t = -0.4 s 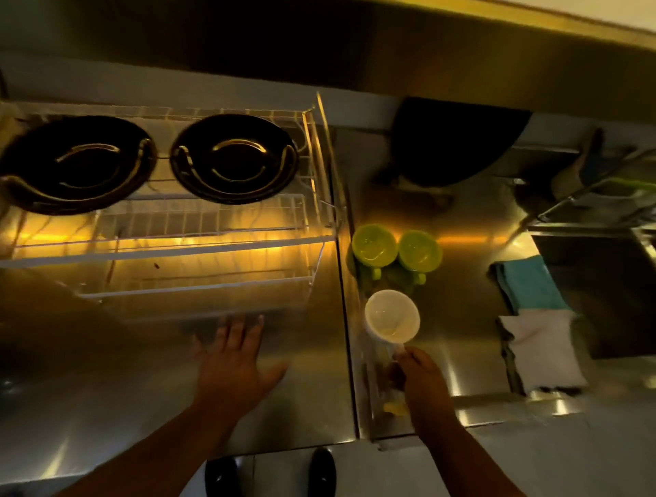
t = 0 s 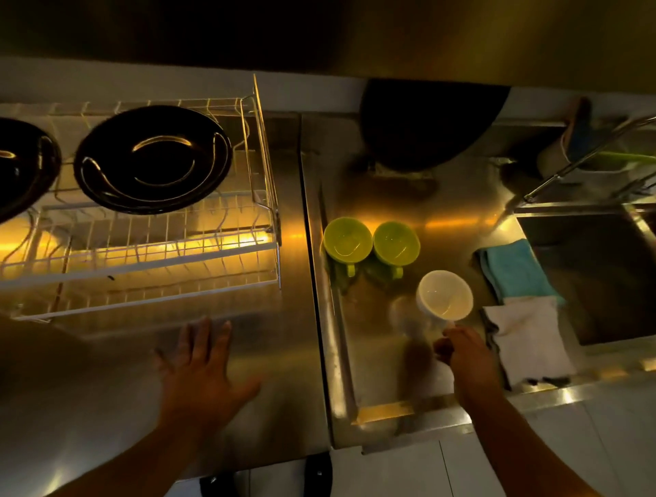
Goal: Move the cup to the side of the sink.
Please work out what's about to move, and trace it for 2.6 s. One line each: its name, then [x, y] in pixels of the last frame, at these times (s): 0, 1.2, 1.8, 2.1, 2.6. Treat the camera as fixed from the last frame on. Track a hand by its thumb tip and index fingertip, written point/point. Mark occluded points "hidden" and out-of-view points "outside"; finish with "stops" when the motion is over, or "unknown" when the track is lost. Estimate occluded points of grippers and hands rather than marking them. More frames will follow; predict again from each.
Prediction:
white cup: [444, 297] [444, 243] stops
right hand: [448, 331]/[441, 335] [447, 267]/[441, 275] [447, 268]/[443, 276] [445, 265]/[441, 275] [413, 326]/[411, 324]

